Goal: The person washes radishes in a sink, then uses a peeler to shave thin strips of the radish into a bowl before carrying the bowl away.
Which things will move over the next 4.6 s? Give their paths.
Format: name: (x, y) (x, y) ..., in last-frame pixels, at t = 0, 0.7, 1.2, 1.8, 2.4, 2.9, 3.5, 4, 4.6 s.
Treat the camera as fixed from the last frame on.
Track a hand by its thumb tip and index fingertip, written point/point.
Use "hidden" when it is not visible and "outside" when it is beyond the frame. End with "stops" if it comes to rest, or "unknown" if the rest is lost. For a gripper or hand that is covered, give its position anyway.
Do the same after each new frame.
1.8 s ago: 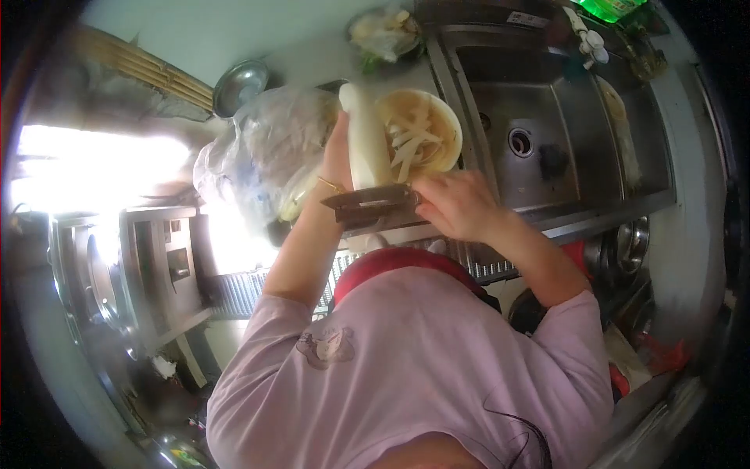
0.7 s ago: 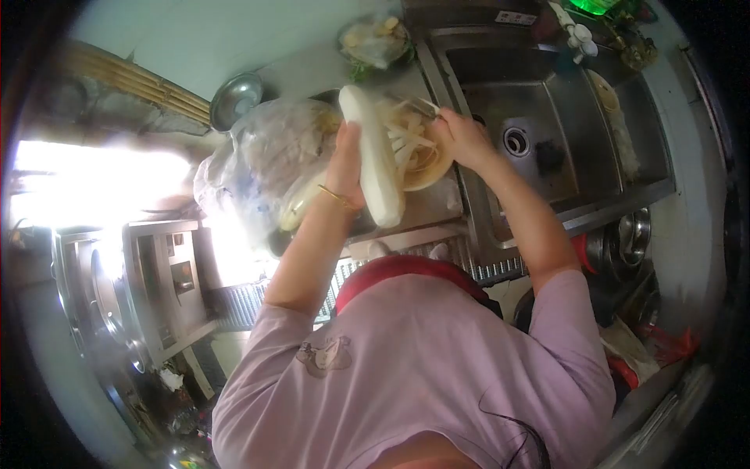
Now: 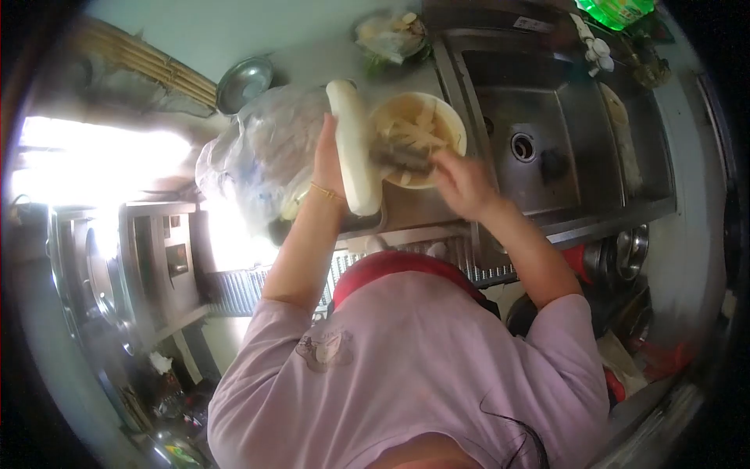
long white radish: (355, 148) (366, 159) (364, 191) (371, 202) (380, 190) (364, 189) (309, 119) (291, 139) (291, 139)
long white radish: (294, 199) (294, 199) (294, 199) (294, 199) (294, 199) (294, 199) (294, 199) (330, 170) (326, 162)
metal peeler with orange handle: (412, 158) (436, 111) (418, 119) (421, 133) (428, 132) (413, 124) (449, 141) (455, 160) (415, 154)
left hand: (324, 114)/(372, 115) (347, 126)/(383, 130) (353, 167)/(386, 171) (366, 222)/(389, 171) (382, 216)/(388, 155) (353, 207)/(384, 169) (306, 155)/(292, 107) (337, 188)/(324, 164) (336, 190)/(328, 154)
right hand: (429, 177)/(431, 160) (442, 120)/(443, 121) (430, 138)/(435, 136) (432, 143)/(433, 147) (438, 145)/(441, 146) (427, 140)/(433, 142) (453, 165)/(452, 163) (455, 190)/(457, 179) (432, 179)/(430, 175)

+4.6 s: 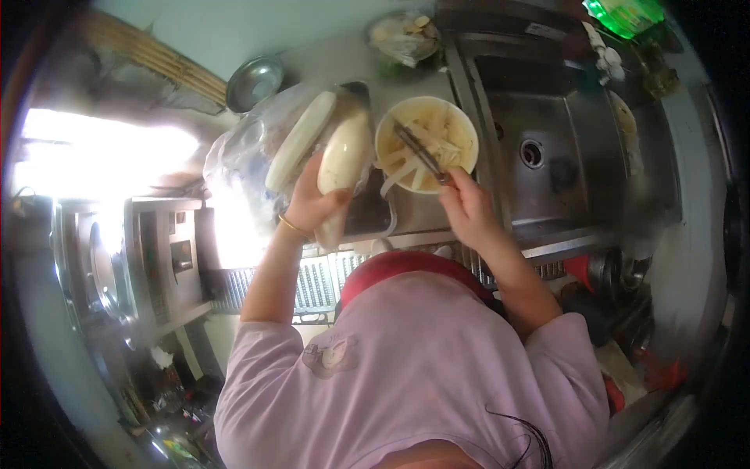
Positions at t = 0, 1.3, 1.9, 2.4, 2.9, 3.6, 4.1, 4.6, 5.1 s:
long white radish: (342, 168) (456, 157) (423, 155) (435, 148) (451, 147) (483, 149) (502, 182) (369, 164) (408, 188)
metal peeler with orange handle: (428, 159) (442, 153) (420, 137) (424, 137) (427, 132) (441, 138) (418, 132) (396, 189) (400, 171)
left hand: (348, 193)/(339, 156) (403, 148)/(405, 130) (384, 202)/(375, 153) (385, 198)/(369, 140) (380, 189)/(376, 140) (403, 192)/(394, 137) (348, 119)/(417, 118) (336, 117)/(381, 119) (357, 123)/(394, 119)
right hand: (444, 185)/(442, 181) (420, 167)/(432, 141) (444, 167)/(445, 161) (439, 160)/(441, 160) (435, 148)/(435, 152) (445, 157)/(429, 173) (417, 151)/(414, 111) (429, 206)/(431, 184) (432, 184)/(434, 172)

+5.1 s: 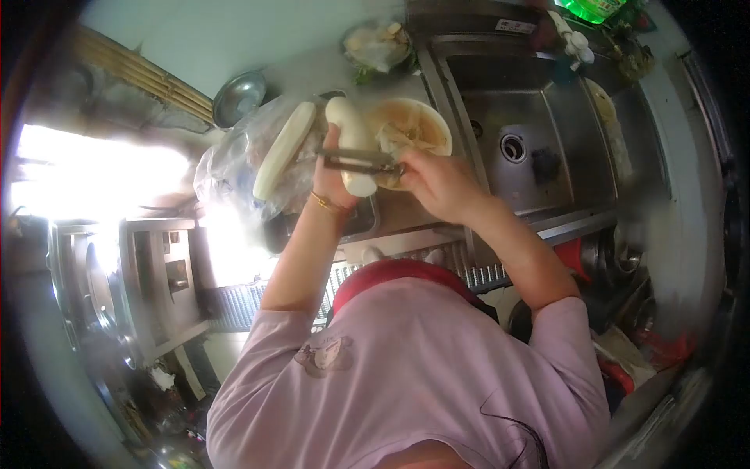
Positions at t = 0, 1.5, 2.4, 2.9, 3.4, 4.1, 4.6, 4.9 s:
long white radish: (352, 144) (372, 151) (362, 147) (350, 141) (342, 150) (360, 160) (366, 179) (355, 181)
metal peeler with orange handle: (374, 164) (395, 113) (377, 139) (389, 119) (386, 150) (402, 103) (390, 118) (382, 151)
left hand: (332, 124)/(366, 118) (351, 127)/(387, 131) (342, 124)/(381, 130) (331, 126)/(364, 128) (323, 131)/(358, 130) (339, 135)/(379, 140) (374, 192)/(376, 146) (350, 194)/(363, 161)
right hand: (405, 173)/(407, 163) (416, 125)/(417, 118) (400, 152)/(408, 145) (386, 130)/(393, 121) (407, 170)/(412, 157) (413, 109)/(419, 108) (411, 127)/(414, 125) (441, 132)/(436, 138)

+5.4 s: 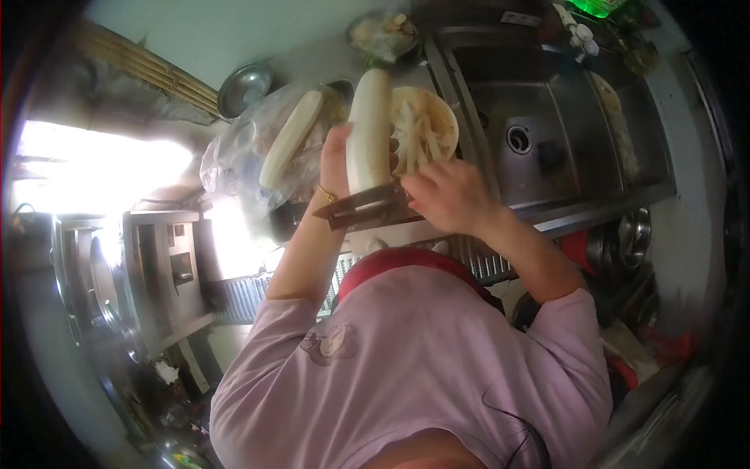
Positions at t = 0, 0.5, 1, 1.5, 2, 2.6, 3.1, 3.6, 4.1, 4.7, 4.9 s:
long white radish: (369, 138) (379, 143) (368, 154) (371, 176) (358, 149) (374, 154) (369, 145) (371, 170) (358, 152) (381, 155) (365, 143)
metal peeler with orange handle: (375, 204) (442, 84) (429, 104) (421, 112) (392, 164) (413, 93) (411, 98) (418, 106) (377, 220) (435, 90) (392, 117)
left hand: (346, 124)/(389, 127) (360, 127)/(396, 132) (364, 149)/(370, 125) (372, 193)/(373, 150) (333, 133)/(369, 134) (350, 130)/(388, 136) (361, 134)/(368, 117) (366, 172)/(371, 137) (335, 125)/(375, 125) (357, 129)/(402, 139) (336, 119)/(380, 119)
right hand: (413, 204)/(412, 185) (451, 95)/(456, 93) (417, 115)/(425, 107) (434, 125)/(437, 128) (421, 177)/(420, 158) (426, 102)/(425, 96) (394, 106)/(402, 94) (429, 116)/(430, 120) (413, 217)/(407, 202) (445, 97)/(450, 96) (421, 140)/(418, 128)

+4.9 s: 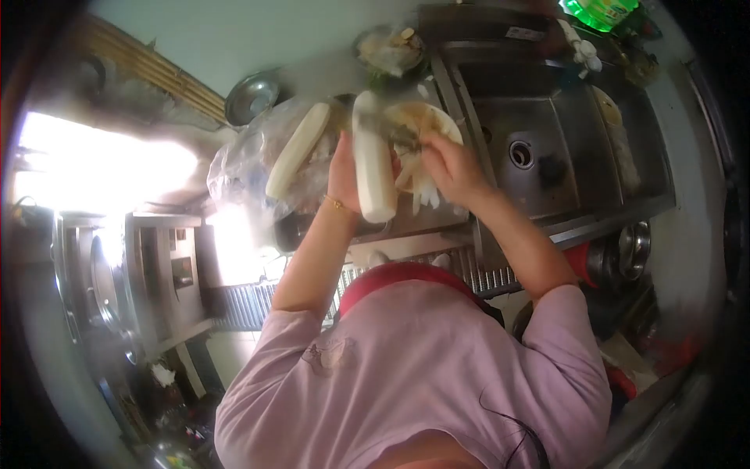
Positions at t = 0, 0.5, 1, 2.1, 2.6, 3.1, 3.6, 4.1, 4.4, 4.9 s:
long white radish: (373, 158) (388, 154) (391, 153) (395, 163) (362, 159) (387, 166) (385, 160) (360, 168) (388, 201) (387, 193)
metal peeler with orange handle: (400, 134) (391, 198) (424, 88) (427, 92) (416, 130) (410, 108) (412, 135) (445, 133) (409, 142) (407, 150)
left hand: (344, 133)/(388, 135) (364, 128)/(403, 139) (361, 132)/(398, 140) (363, 139)/(402, 145) (339, 134)/(373, 136) (366, 137)/(399, 140) (361, 135)/(393, 138) (365, 166)/(371, 150) (384, 225)/(388, 176) (384, 225)/(377, 180)
right hand: (427, 157)/(424, 145) (424, 204)/(429, 191) (431, 93)/(430, 95) (431, 99)/(437, 101) (423, 146)/(427, 138) (422, 118)/(425, 114) (393, 142)/(399, 125) (445, 146)/(443, 143) (434, 156)/(436, 148) (433, 165)/(438, 160)

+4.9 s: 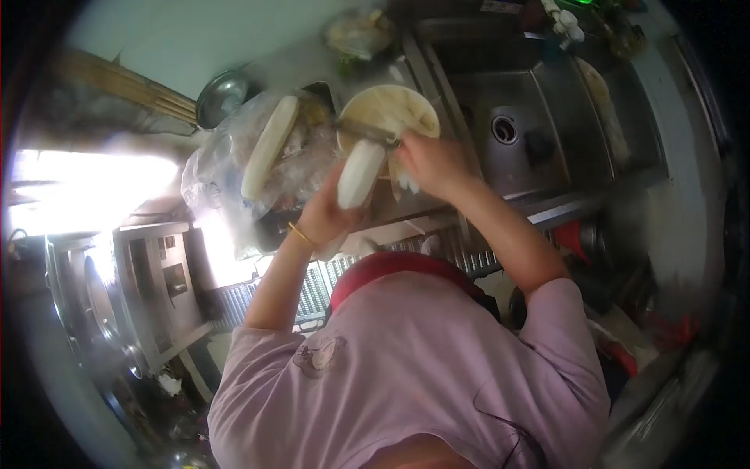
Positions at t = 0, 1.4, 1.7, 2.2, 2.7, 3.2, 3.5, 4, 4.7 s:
long white radish: (354, 188) (301, 182) (301, 182) (301, 182) (301, 182) (301, 182) (301, 182) hidden hidden
metal peeler with orange handle: (379, 136) (411, 201) (411, 201) (411, 201) (411, 201) (402, 159) (379, 161) hidden hidden
pale yellow bowl: (389, 131) (389, 131) (389, 131) (389, 131) (382, 113) (256, 212) (255, 356) (265, 452) outside
left hand: (361, 217)/(350, 170) (369, 183)/(350, 156) (383, 149)/(379, 138) (359, 181)/(362, 173) (381, 138)/(385, 126) (282, 260)/(277, 236) (296, 365)/(285, 351) (294, 430)/(286, 425) (259, 466)/(257, 460)
right hand: (407, 150)/(412, 144) (417, 192)/(437, 167) (395, 148)/(390, 128) (394, 140)/(389, 127) (437, 228)/(435, 213) (417, 197)/(411, 177) (353, 225)/(336, 210) (305, 307)/(295, 302) (225, 349)/(224, 342)

